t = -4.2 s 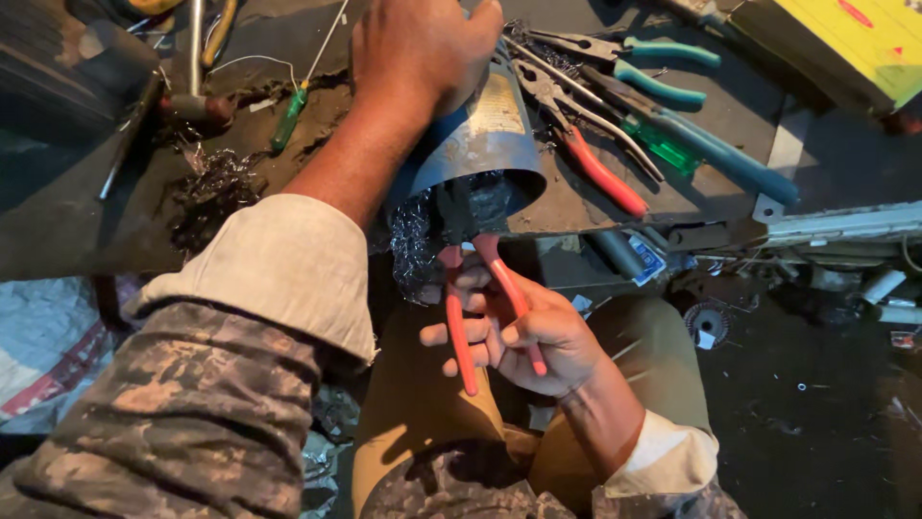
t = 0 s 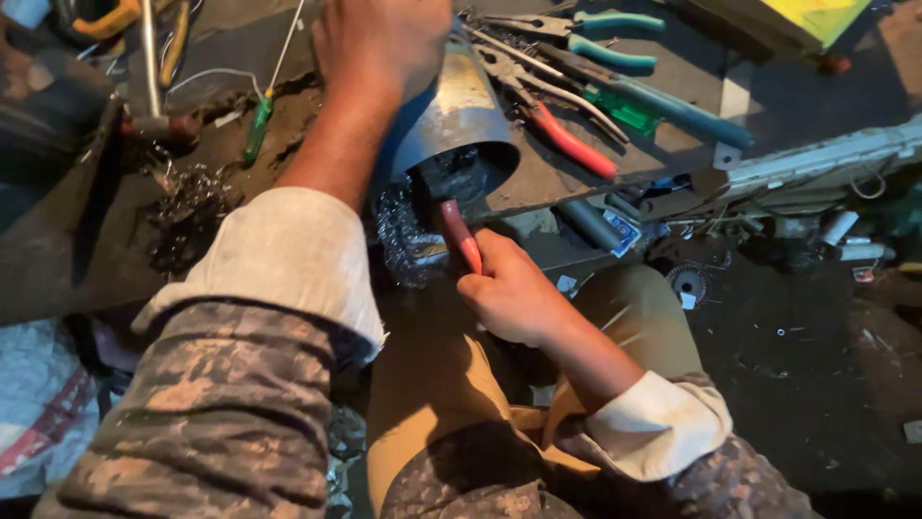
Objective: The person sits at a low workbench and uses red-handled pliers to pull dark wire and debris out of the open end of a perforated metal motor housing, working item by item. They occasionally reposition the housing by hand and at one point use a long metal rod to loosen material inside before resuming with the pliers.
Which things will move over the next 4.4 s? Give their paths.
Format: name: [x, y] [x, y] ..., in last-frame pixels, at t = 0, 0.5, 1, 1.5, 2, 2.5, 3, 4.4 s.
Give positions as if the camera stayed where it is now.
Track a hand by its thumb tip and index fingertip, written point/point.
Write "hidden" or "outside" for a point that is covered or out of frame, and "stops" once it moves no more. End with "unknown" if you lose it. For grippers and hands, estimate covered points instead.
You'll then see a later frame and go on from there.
red-handled pliers: [457, 235] [463, 232] [457, 263] [531, 335] [536, 309] [539, 303] [444, 298] [420, 247]
perforated metal motor housing: [439, 115] [441, 109] [437, 112] [431, 116] [338, 132] [342, 140] [349, 138] [335, 117]
left hand: outside [418, 7]/outside [416, 1]/[387, 1] [459, 21]/outside [321, 22]/[297, 49] [257, 54]/[265, 110] [384, 3]/outside [365, 8]/outside
right hand: [466, 287]/[463, 270] [518, 262]/[448, 200] [484, 325]/[455, 278] [551, 370]/[511, 329] [548, 353]/[523, 304] [556, 355]/[526, 307] [497, 361]/[431, 304] [442, 296]/[406, 256]

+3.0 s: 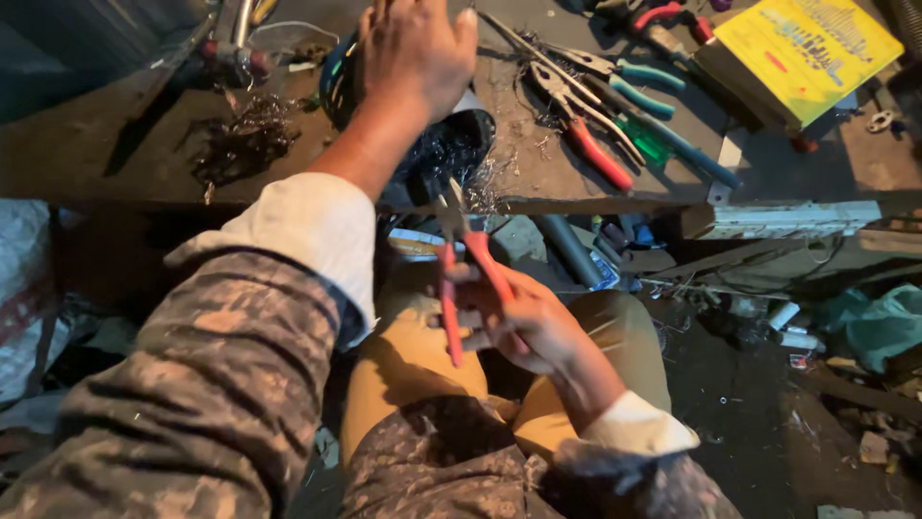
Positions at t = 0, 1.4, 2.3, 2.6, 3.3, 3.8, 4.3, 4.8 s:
red-handled pliers: [464, 264] [450, 217] [436, 207] [453, 237] [480, 227] [428, 238] [481, 243] [456, 215]
perforated metal motor housing: [411, 112] [404, 91] stops
left hand: [477, 10]/outside [459, 10]/outside [458, 13]/[432, 4] [458, 15]/[432, 8] [461, 12]/[433, 4] [461, 9]/[433, 2] [461, 14]/[433, 10] [460, 14]/[434, 10]
right hand: [501, 327]/[449, 269] [461, 263]/[434, 224] [444, 256]/[422, 220] [472, 285]/[430, 233] [496, 278]/[467, 240] [465, 293]/[415, 230] [486, 300]/[465, 243] [480, 268]/[442, 212]

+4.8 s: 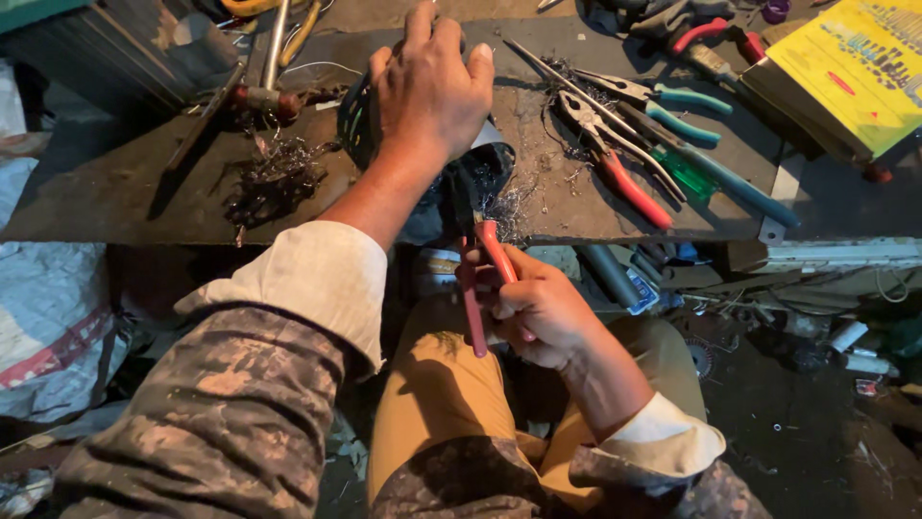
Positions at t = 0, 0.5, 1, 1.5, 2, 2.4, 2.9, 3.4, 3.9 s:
red-handled pliers: [481, 257] [475, 244] [486, 239] [481, 239] [454, 230] [459, 233] [476, 231] [477, 246] [481, 252]
left hand: [484, 49]/[458, 46] [485, 50]/[458, 53] [487, 49]/[459, 42] [493, 49]/[454, 15] [489, 91]/[456, 55] [484, 91]/[449, 64] [483, 89]/[448, 65] unknown
right hand: [507, 313]/[468, 252] [484, 288]/[472, 261] [521, 278]/[474, 227] [487, 260]/[467, 229] [450, 267]/[455, 228] [461, 279]/[470, 219] [468, 261]/[456, 236] [478, 292]/[480, 245] [490, 303]/[483, 251]

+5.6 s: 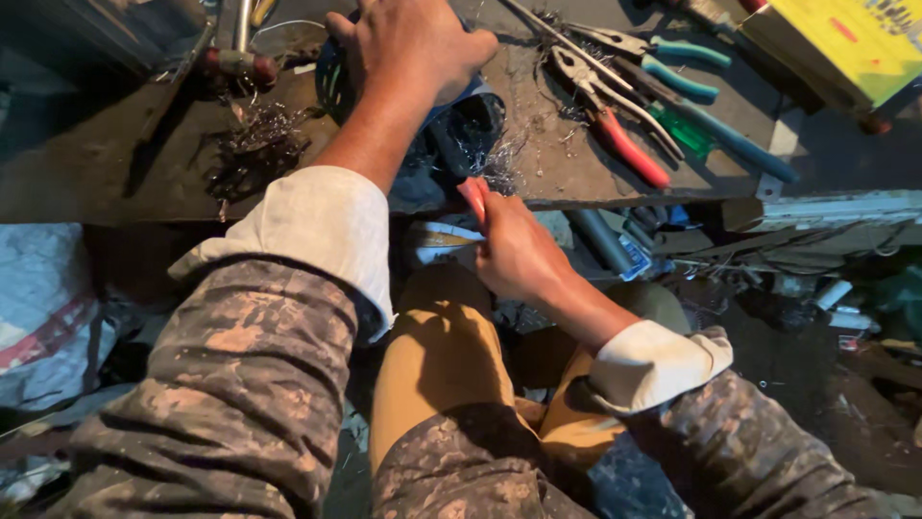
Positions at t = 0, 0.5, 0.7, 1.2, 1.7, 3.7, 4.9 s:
red-handled pliers: [475, 199] [494, 237] [491, 238] [540, 295] [547, 327] [527, 312] [516, 185]
right hand: [479, 248]/[479, 201] [494, 270]/[494, 231] [501, 286]/[495, 234] [572, 348]/[524, 298] [547, 329]/[532, 320] [542, 358]/[516, 326] [571, 205]/[489, 186]

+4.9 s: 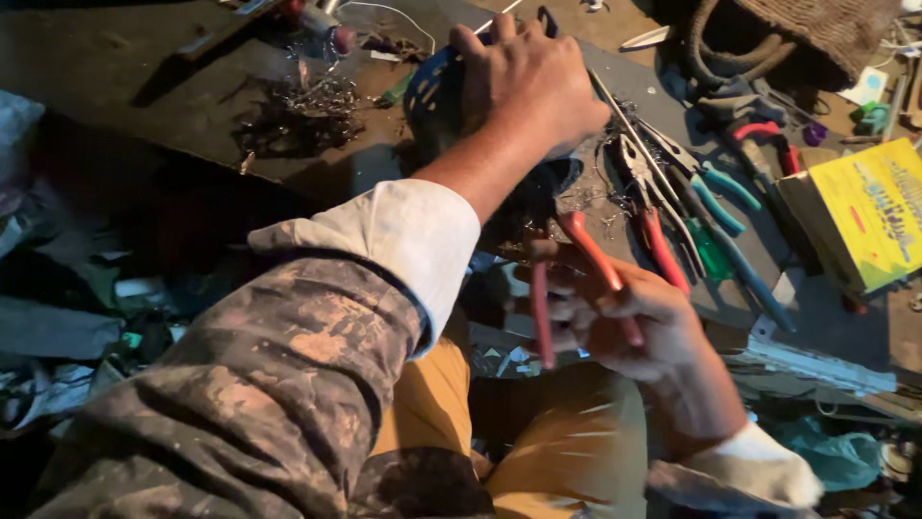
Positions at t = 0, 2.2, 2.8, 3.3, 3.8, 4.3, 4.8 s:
red-handled pliers: [566, 259] [514, 290] [532, 261] [521, 258] [514, 265] stops
left hand: [591, 103]/[567, 62] [590, 104]/[558, 50] [584, 108]/[551, 60] [586, 111]/[549, 58] [574, 111]/[541, 68] stops
right hand: [618, 300]/[533, 247] [524, 344]/[500, 299] [546, 304]/[515, 251] [513, 310]/[502, 258] [522, 314]/[506, 264] [523, 319]/[495, 271] [535, 315]/[502, 262]

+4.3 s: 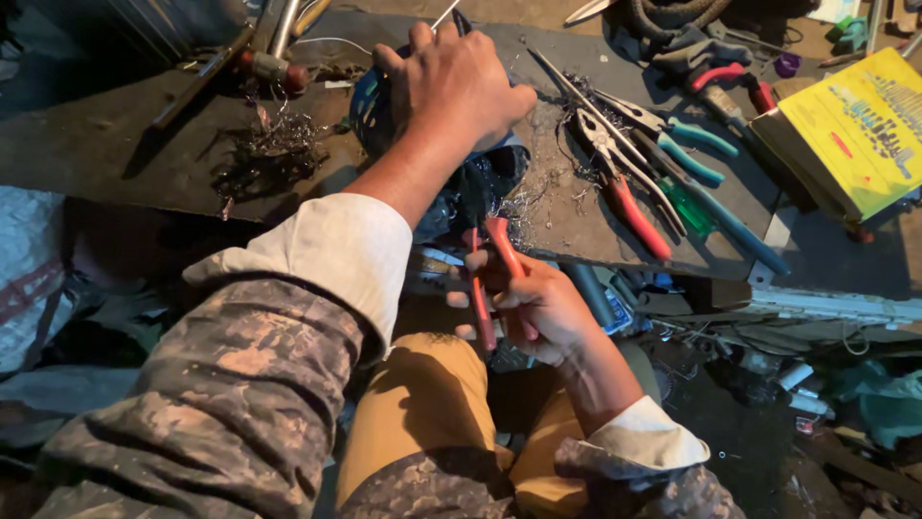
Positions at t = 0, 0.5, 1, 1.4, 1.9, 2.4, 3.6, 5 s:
red-handled pliers: [488, 257] [492, 257] [513, 337] [517, 348] [509, 341] [516, 343] [487, 332] [489, 287]
perforated metal motor housing: [441, 124] [440, 124] [441, 124] [437, 148] [427, 167] [489, 104] [492, 140] [491, 136]
left hand: [522, 92]/[478, 55] [518, 93]/[478, 56] [521, 100]/[481, 58] [485, 111]/[494, 77] [426, 93]/[422, 97] [418, 73]/[399, 89] [516, 136]/[495, 69] [524, 141]/[512, 71]
right hand: [507, 306]/[474, 264] [514, 300]/[476, 254] [533, 408]/[497, 353] [532, 399]/[500, 353] [522, 386]/[493, 344] [526, 386]/[498, 342] [533, 404]/[474, 338] [539, 346]/[468, 280]

